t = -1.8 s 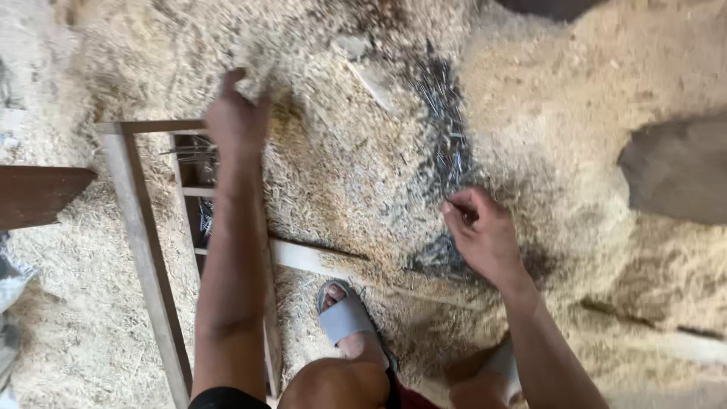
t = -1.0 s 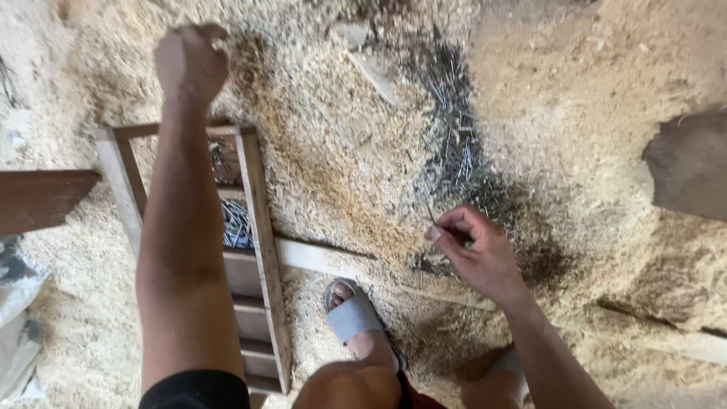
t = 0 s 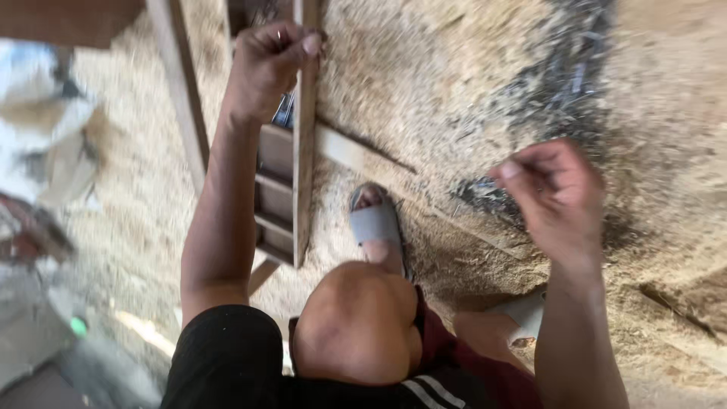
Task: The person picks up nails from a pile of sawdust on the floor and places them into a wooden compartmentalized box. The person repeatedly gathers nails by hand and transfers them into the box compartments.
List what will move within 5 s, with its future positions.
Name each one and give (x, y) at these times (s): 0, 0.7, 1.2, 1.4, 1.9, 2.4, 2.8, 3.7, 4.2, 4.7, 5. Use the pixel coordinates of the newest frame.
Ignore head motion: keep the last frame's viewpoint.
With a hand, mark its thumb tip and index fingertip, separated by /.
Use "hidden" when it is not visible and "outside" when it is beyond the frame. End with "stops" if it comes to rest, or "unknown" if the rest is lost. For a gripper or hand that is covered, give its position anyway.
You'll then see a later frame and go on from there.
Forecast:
wooden compartment box with handle: (273, 142) (273, 142) (273, 142) (273, 142) (246, 131) (282, 25) (303, 18) stops
single dark nail: (488, 178) (463, 172) hidden hidden hidden hidden hidden hidden hidden hidden hidden
left hand: (309, 58)/(308, 68) (253, 160)/(255, 170) (246, 82)/(261, 80) (258, 89)/(260, 98) (185, 117)/(155, 112) outside outside outside (438, 4)/outside outside outside
right hand: (508, 168)/(512, 165) (467, 180)/(469, 179) (310, 169)/(318, 153) (472, 131)/(472, 138) (627, 104)/(615, 117) (636, 34)/(640, 31) outside outside outside outside outside

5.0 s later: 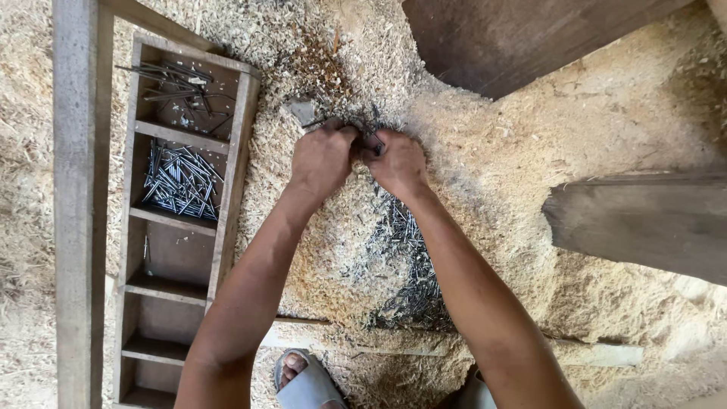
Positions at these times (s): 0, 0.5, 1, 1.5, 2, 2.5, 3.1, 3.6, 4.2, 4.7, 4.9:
bunch of steel nails: (376, 149) (417, 158) (368, 148) (403, 151) (387, 147) (358, 130) (389, 124) (400, 147) (416, 144) (384, 142) (373, 152)
bunch of steel nails: hidden (325, 132) (287, 134) (363, 163) (296, 184) (283, 201) (290, 169) (291, 163) (293, 154) (299, 177) (295, 185)
left hand: (345, 145)/(350, 143) (330, 128)/(331, 132) (299, 131)/(305, 136) (380, 173)/(381, 165) (320, 194)/(322, 178) (289, 191)/(298, 178) (310, 173)/(317, 172) (343, 151)/(339, 153) (320, 164)/(324, 160) (305, 166)/(307, 167) (299, 168)/(301, 169)
right hand: (368, 157)/(369, 155) (416, 142)/(412, 143) (356, 166)/(360, 157) (402, 155)/(401, 153) (371, 151)/(370, 147) (354, 128)/(345, 129) (384, 126)/(386, 127) (379, 153)/(384, 149) (394, 129)/(391, 131) (368, 158)/(372, 149) (362, 165)/(364, 158)

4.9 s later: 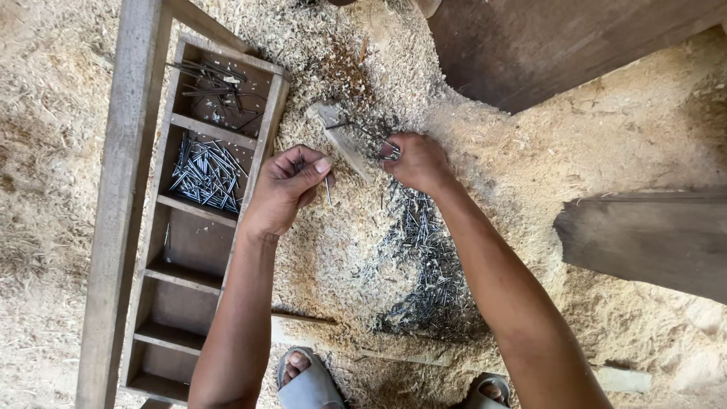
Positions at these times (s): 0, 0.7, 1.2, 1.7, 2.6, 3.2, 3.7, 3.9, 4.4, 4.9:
bunch of steel nails: (392, 153) (454, 174) (475, 211) (390, 147) (409, 174) (454, 185) (419, 169) (448, 177) (470, 217) (406, 173)
bunch of steel nails: (318, 178) (390, 165) (369, 232) (362, 268) hidden hidden (370, 179) (366, 177) (396, 222) (348, 226)
left hand: (323, 162)/(325, 163) (421, 171)/(415, 174) (383, 194)/(380, 224) (355, 236)/(373, 261) (383, 200)/(384, 200) (397, 171)/(391, 174) (388, 186)/(381, 190) (386, 187)/(384, 190) (406, 237)/(414, 228) (356, 192)/(368, 213)
right hand: (380, 166)/(382, 159) (426, 187)/(429, 186) (480, 188)/(460, 193) (375, 163)/(379, 162) (395, 184)/(402, 182) (450, 147)/(445, 179) (415, 175)/(425, 173) (426, 176)/(428, 175) (480, 187)/(476, 208) (389, 182)/(400, 177)

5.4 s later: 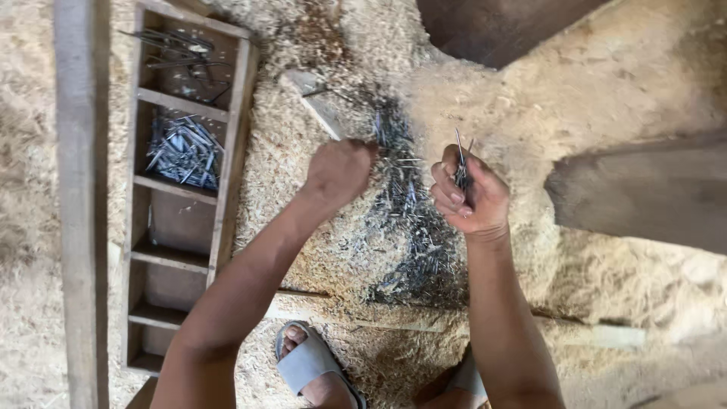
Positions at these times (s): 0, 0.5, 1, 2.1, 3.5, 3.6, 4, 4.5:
bunch of steel nails: (461, 170) (410, 147) (445, 161) (276, 175) hidden hidden hidden hidden
bunch of steel nails: (338, 170) (352, 146) (345, 208) (178, 190) hidden hidden hidden hidden
shiny steel nail: hidden hidden hidden hidden hidden hidden (370, 151) (396, 156)
left hand: (352, 160)/(362, 159) (360, 158)/(358, 165) (356, 192)/(375, 181) (150, 169)/(180, 180) (374, 150)/(376, 158) (373, 149)/(375, 158) (365, 155)/(360, 158) (376, 158)/(371, 162)
right hand: (467, 156)/(448, 171) (402, 141)/(393, 142) (428, 152)/(427, 159) (264, 147)/(271, 171) (418, 156)/(415, 153) (415, 153)/(410, 151) (390, 161)/(377, 155) (423, 123)/(394, 140)

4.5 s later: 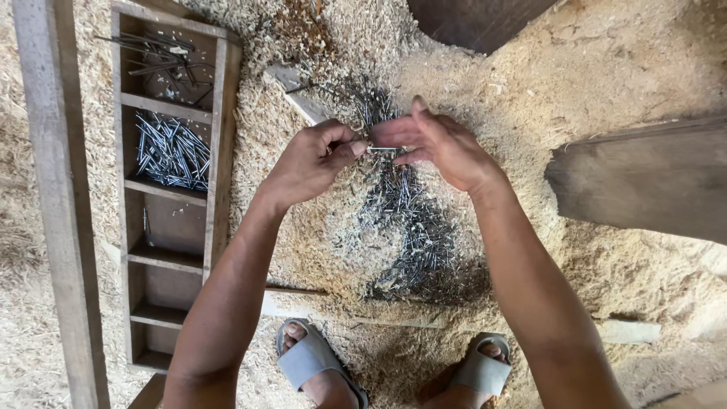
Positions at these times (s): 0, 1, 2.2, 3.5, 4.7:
shiny steel nail: (382, 149) (374, 159) (302, 237) hidden hidden
single steel nail: hidden (416, 172) (272, 179) hidden hidden
left hand: (361, 152)/(356, 156) (375, 169)/(367, 176) (302, 241)/(303, 235) outside outside
right hand: (404, 114)/(378, 133) (431, 165)/(419, 157) (272, 186)/(278, 182) (630, 141)/(617, 119) outside

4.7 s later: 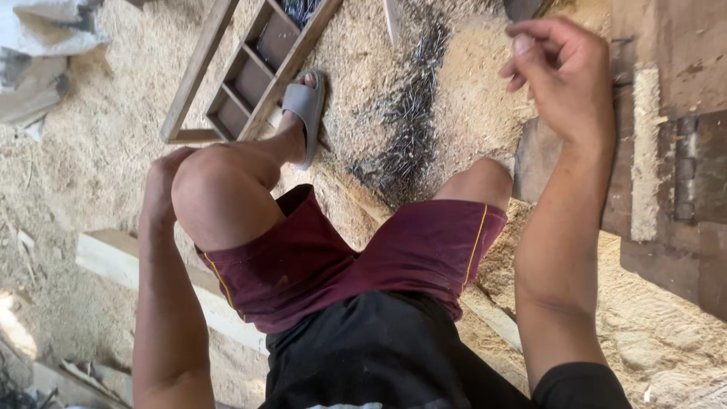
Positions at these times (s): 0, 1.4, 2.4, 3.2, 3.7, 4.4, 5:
few steel nails: hidden hidden hidden (374, 26) (364, 46) (370, 51) hidden
single steel nail: hidden hidden hidden hidden (436, 28) (392, 36) (275, 9)
left hand: (205, 167)/(208, 149) (270, 151)/(275, 157) (295, 32)/(297, 32) (374, 26)/(381, 32) (366, 39)/(372, 40) (377, 27)/(392, 34) (367, 76)/(374, 73)
right hand: (518, 40)/(510, 32) (428, 82)/(429, 86) (426, 48)/(430, 54) (377, 50)/(378, 55) (433, 31)/(437, 31) (399, 22)/(397, 25) (280, 10)/(285, 14)

